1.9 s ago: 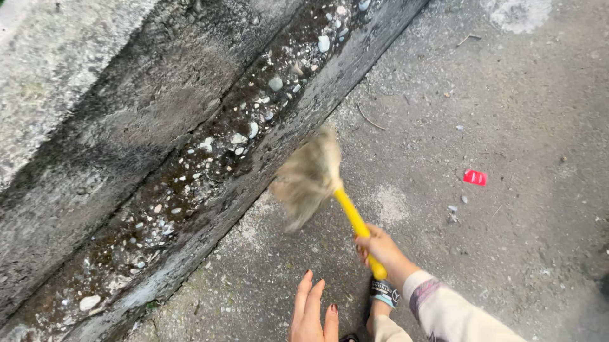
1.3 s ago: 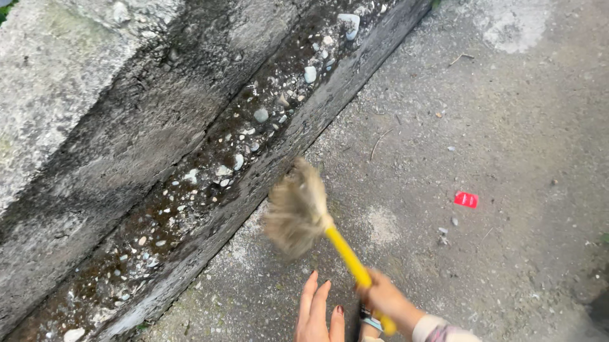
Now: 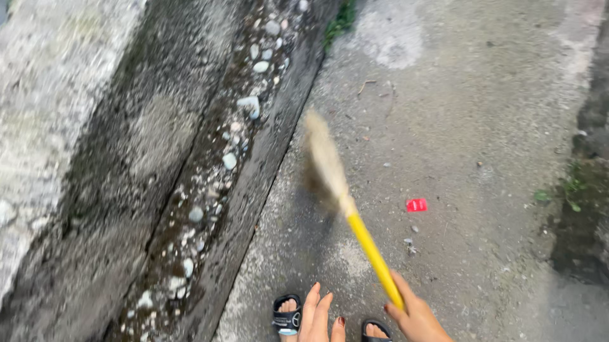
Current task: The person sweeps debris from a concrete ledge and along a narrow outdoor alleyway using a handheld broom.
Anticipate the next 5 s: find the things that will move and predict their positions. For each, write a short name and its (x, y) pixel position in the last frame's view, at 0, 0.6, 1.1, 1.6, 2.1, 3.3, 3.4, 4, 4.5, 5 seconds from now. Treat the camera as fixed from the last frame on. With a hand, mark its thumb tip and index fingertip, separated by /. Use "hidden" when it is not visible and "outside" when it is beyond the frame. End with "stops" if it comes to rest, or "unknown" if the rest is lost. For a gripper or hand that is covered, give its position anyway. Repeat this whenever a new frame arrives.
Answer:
straw hand broom with yellow handle: (352, 217) (412, 211) (375, 233) (434, 286) (435, 202) (506, 341) (506, 287) (517, 297) (563, 193) (523, 134)
small red wrapper: (416, 205) (416, 205) (427, 204) (440, 101) stops
left hand: (336, 323)/(326, 297) (286, 280)/(287, 258) (291, 269)/(296, 247) (302, 267)/(308, 248) (327, 252)/(332, 230) (419, 217)/(429, 180) (431, 220)/(439, 182) (488, 227)/(495, 185) (491, 184)/(496, 142) (477, 137)/(483, 93)
right hand: (388, 306)/(393, 268) (383, 303)/(409, 289) (327, 240)/(328, 246) (358, 313)/(361, 321) (396, 249)/(398, 253) (462, 332)/(464, 339) (450, 299)/(452, 306) (457, 303)/(456, 313) (516, 265)/(509, 268) (487, 166)/(490, 172)

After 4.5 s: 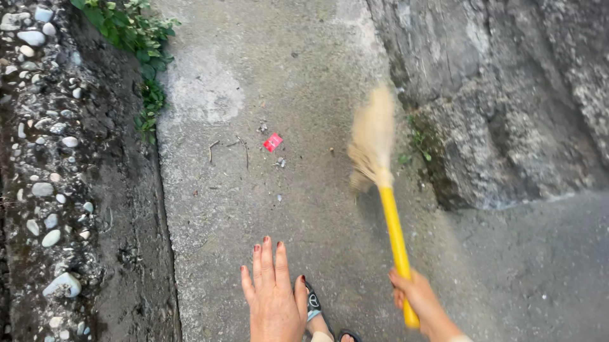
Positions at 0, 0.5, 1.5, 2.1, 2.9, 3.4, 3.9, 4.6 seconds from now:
straw hand broom with yellow handle: (385, 189) (329, 162) (387, 108) (333, 95) (320, 192) (305, 150) (316, 106) (289, 189)
left hand: (299, 279)/(276, 245) (264, 243)/(240, 206) (341, 232)/(306, 205) (344, 230)/(306, 208) (343, 254)/(302, 241) (344, 255)/(303, 242) (342, 259)/(301, 247) (335, 267)/(293, 258)
right hand: (392, 276)/(391, 279) (323, 206)/(328, 209) (401, 194)/(406, 194) (378, 161)/(379, 165) (371, 199)/(356, 189) (379, 183)/(365, 157) (358, 133)/(349, 111) (338, 199)/(325, 192)

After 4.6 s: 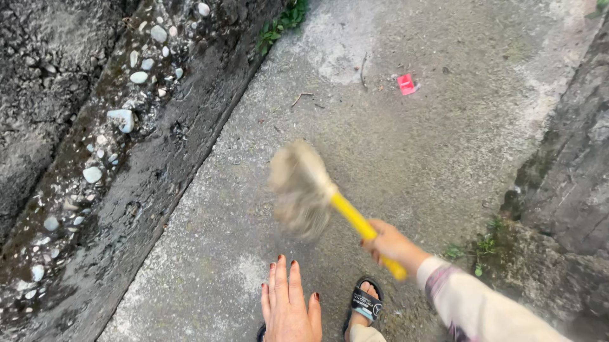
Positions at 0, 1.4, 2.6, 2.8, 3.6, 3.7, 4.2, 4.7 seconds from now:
straw hand broom with yellow handle: (336, 199) (255, 188) (311, 43) (288, 62) (326, 3) (304, 53) outside (380, 53)
left hand: (314, 299)/(292, 261) (277, 266)/(250, 236) (251, 181)/(230, 148) (251, 173)/(230, 141) (295, 119)/(272, 87) (298, 107)/(277, 73) (322, 72)/(303, 38) (332, 47)/(320, 10)
right hand: (365, 246)/(360, 228) (288, 251)/(294, 225) (305, 99)/(311, 91) (290, 137)/(306, 116) (329, 75)/(336, 62) (330, 114)/(331, 106) (393, 52)/(405, 35) (406, 91)/(405, 81)

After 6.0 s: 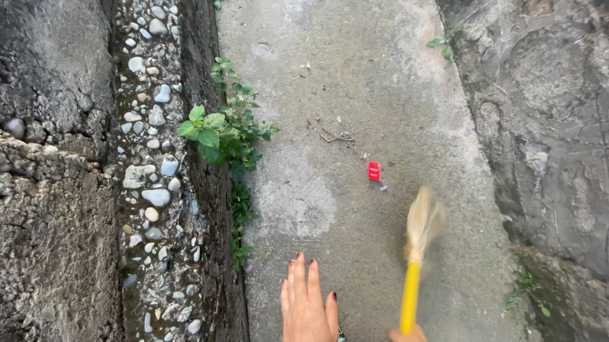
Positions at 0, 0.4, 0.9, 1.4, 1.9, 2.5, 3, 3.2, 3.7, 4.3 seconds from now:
straw hand broom with yellow handle: hidden (360, 163) (432, 245) (464, 207) (447, 162) (483, 168) (511, 123) (487, 112) (501, 69) (489, 35)
small red wrapper: (374, 171) (341, 102) (339, 74) stops
left hand: (332, 299)/(311, 264) (324, 300)/(305, 263) (343, 280)/(325, 246) (364, 271)/(348, 237) (397, 265)/(383, 229) (456, 229)/(436, 193) (456, 190)/(434, 156) (459, 156)/(440, 124) (445, 117)/(424, 90) (490, 96)/(461, 77)

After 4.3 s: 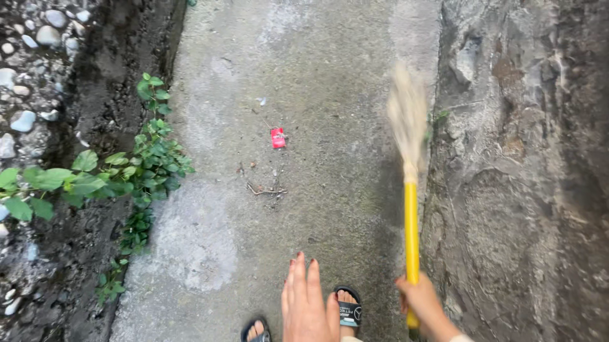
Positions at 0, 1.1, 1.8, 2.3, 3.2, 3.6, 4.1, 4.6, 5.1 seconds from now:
straw hand broom with yellow handle: (410, 185) (305, 174) (277, 294) (301, 164) (256, 199) (239, 304) (219, 260) (199, 210) (202, 250)
left hand: (331, 297)/(309, 263) (297, 340)/(265, 311) outside/(257, 321) outside/(253, 321) outside/(247, 334) outside/(243, 341) outside outside/(192, 332) (221, 296)/(187, 274)
right hand: (394, 277)/(398, 279) (326, 245)/(331, 249) (346, 326)/(329, 299) (333, 228)/(334, 196) (293, 274)/(294, 235) (284, 336)/(272, 312) (269, 336)/(266, 293) (235, 251)/(234, 240) (250, 277)/(248, 257)

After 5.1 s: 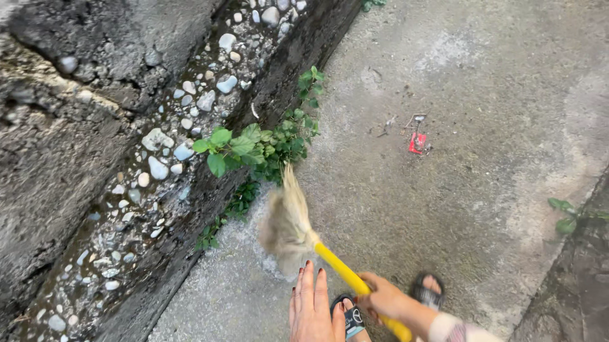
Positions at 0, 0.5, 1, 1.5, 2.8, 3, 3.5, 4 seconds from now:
straw hand broom with yellow handle: (318, 247) (375, 84) (387, 172) (427, 144) (496, 68) (421, 108) (460, 19) (397, 27)
left hand: (340, 308)/(318, 272) (359, 280)/(335, 253) (407, 236)/(381, 204) (418, 242)/(395, 206) (446, 218)/(427, 182) (441, 202)/(426, 165) (399, 115)/(391, 80) (372, 95)/(365, 63)
right hand: (357, 297)/(355, 274) (375, 149)/(384, 131) (434, 217)/(426, 201) (473, 224)/(471, 201) (486, 142)/(504, 118) (449, 180)/(455, 154) (441, 92)/(464, 71) (404, 66)/(404, 63)

